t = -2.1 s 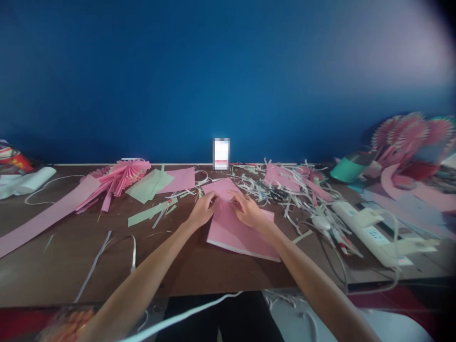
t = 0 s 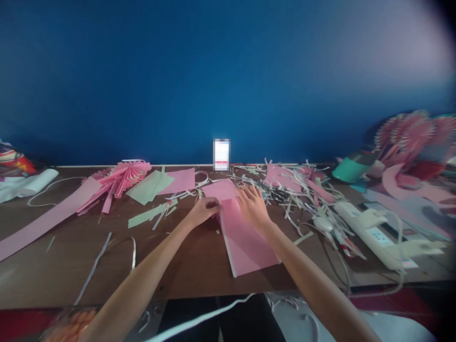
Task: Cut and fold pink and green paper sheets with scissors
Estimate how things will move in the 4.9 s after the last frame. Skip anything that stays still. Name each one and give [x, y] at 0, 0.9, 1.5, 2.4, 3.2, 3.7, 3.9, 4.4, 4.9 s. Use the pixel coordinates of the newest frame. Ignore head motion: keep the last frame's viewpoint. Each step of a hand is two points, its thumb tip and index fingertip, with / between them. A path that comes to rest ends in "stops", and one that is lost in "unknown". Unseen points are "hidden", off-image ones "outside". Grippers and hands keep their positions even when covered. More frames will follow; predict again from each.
pink paper sheet with taped edges: [247, 236] [232, 193] [235, 193] [239, 188] stops
left hand: [222, 206]/[219, 211] [221, 200]/[222, 208] [222, 201]/[221, 210] [228, 195]/[230, 203] [226, 194]/[229, 203] stops
right hand: [240, 198]/[233, 190] [228, 208]/[222, 205] [227, 208]/[219, 201] [231, 202]/[227, 194] [230, 202]/[224, 192] [231, 202]/[228, 191] [231, 203]/[227, 191] [231, 203]/[227, 191] [236, 200]/[232, 189]

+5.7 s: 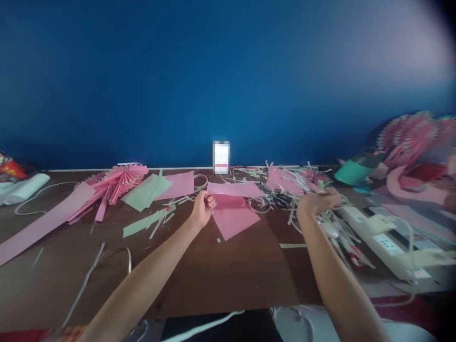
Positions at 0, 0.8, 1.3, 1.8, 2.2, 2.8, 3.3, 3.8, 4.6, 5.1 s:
pink paper sheet with taped edges: [234, 191] [233, 193] [221, 231] [236, 240] [233, 205] [230, 218] [226, 221] [228, 223] [233, 237] [230, 239]
narrow green paper strip: hidden hidden hidden hidden hidden [152, 187] [163, 184] [224, 204] [239, 191] [225, 210]
right hand: [320, 195]/[328, 186] [267, 185]/[269, 182] [247, 201]/[240, 194] [239, 209]/[237, 202] [255, 194]/[261, 199] [254, 204]/[263, 209] [245, 195]/[244, 197] [237, 201]/[236, 196] [254, 193]/[254, 184] [237, 209]/[235, 201]

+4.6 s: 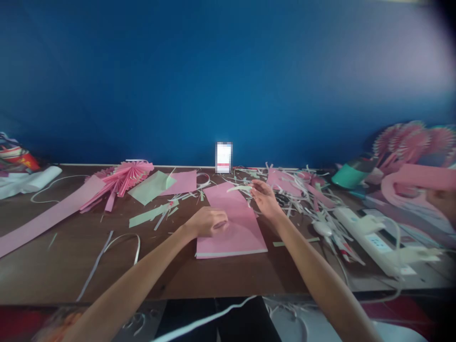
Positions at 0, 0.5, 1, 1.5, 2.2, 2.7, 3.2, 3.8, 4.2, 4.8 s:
narrow green paper strip: [239, 188] [225, 205] [221, 205] [225, 203] [227, 203] [222, 208] stops
left hand: [225, 220]/[225, 223] [217, 202]/[219, 206] [210, 199]/[211, 204] [210, 201]/[209, 204] [210, 201]/[208, 205] [205, 207]/[200, 210] [203, 208]/[198, 211] stops
right hand: [253, 190]/[254, 182] [237, 204]/[235, 197] [241, 203]/[236, 198] [244, 200]/[240, 197] [246, 200]/[245, 197] [241, 204]/[239, 202] [241, 205]/[238, 202] stops

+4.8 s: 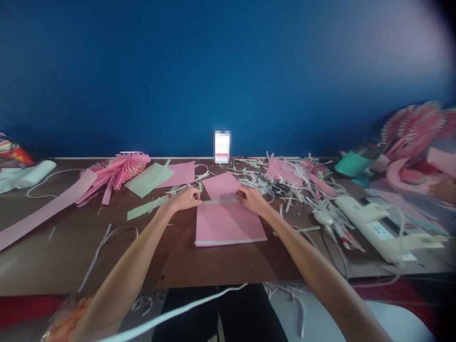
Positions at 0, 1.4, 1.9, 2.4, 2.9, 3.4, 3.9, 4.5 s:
pink paper sheet with taped edges: [228, 222] [232, 223] [228, 222] [226, 222] [226, 224] [225, 224] [219, 218] [221, 214]
narrow green paper strip: [219, 201] [226, 200] [223, 200] [217, 201] [222, 201] [221, 201] [219, 197] [219, 192]
left hand: [199, 202]/[195, 203] [211, 207]/[216, 208] [209, 203]/[210, 206] [182, 182]/[183, 180] [223, 206]/[223, 198] [218, 205]/[218, 199] [205, 192]/[205, 189] [211, 197]/[211, 198]
right hand: [240, 196]/[236, 196] [246, 196]/[242, 201] [237, 200]/[235, 195] [234, 202]/[234, 197] [235, 200]/[233, 198] [233, 201]/[234, 200] [233, 202]/[234, 200] [246, 188]/[241, 186]

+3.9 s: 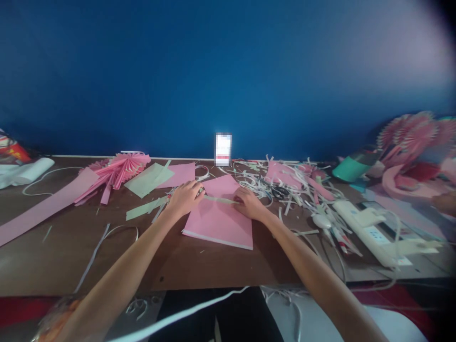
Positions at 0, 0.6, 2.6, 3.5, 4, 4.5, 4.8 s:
pink paper sheet with taped edges: [220, 220] [222, 216] [215, 208] [233, 208] [225, 193] [211, 184] [203, 179]
plain pink paper sheet: [222, 186] [222, 186] [222, 186] [222, 186] [222, 186] [222, 186] [232, 215]
narrow green paper strip: [220, 199] [221, 194] [196, 198] hidden hidden hidden hidden
black-handled scissors: hidden hidden [274, 169] [243, 185] [252, 188] [227, 206] [226, 205]
left hand: [206, 194]/[206, 191] [213, 199]/[212, 200] [203, 187]/[203, 192] [220, 199]/[216, 182] [205, 187]/[217, 185] [207, 190]/[206, 190] [201, 186]/[200, 188]
right hand: [234, 205]/[235, 202] [247, 191]/[242, 189] [266, 174]/[270, 170] [238, 195]/[238, 186] [246, 187]/[250, 179] [227, 213]/[221, 199] [225, 214]/[218, 200]

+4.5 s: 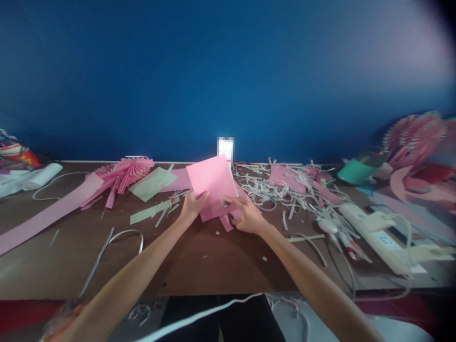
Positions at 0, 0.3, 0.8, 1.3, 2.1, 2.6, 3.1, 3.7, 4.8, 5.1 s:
pink paper sheet with taped edges: [212, 187] [205, 182] [211, 186] [211, 187] [207, 187] [206, 186] [206, 186] [202, 183] [197, 181] [198, 180]
plain pink paper sheet: [229, 214] [234, 219] [235, 225] [235, 226] [236, 227] [241, 228] [250, 233] [247, 229] stops
black-handled scissors: [229, 210] [228, 209] [217, 215] [217, 216] [223, 208] [228, 206] [225, 212] [241, 194] [239, 203] [239, 203]
left hand: [208, 193]/[208, 193] [202, 189]/[202, 191] [207, 193]/[206, 190] [206, 193]/[204, 191] [203, 191]/[201, 191] [202, 191]/[201, 190] [202, 192]/[200, 191] [199, 189]/[197, 188] [196, 187]/[193, 184] [196, 187]/[193, 184]
right hand: [229, 216]/[222, 202] [227, 218]/[220, 204] [224, 225]/[216, 208] [225, 224]/[216, 207] [227, 218]/[221, 199] [228, 215]/[223, 199] [228, 221]/[221, 210] [237, 196]/[237, 191] [235, 205]/[232, 203] [235, 204]/[232, 202]

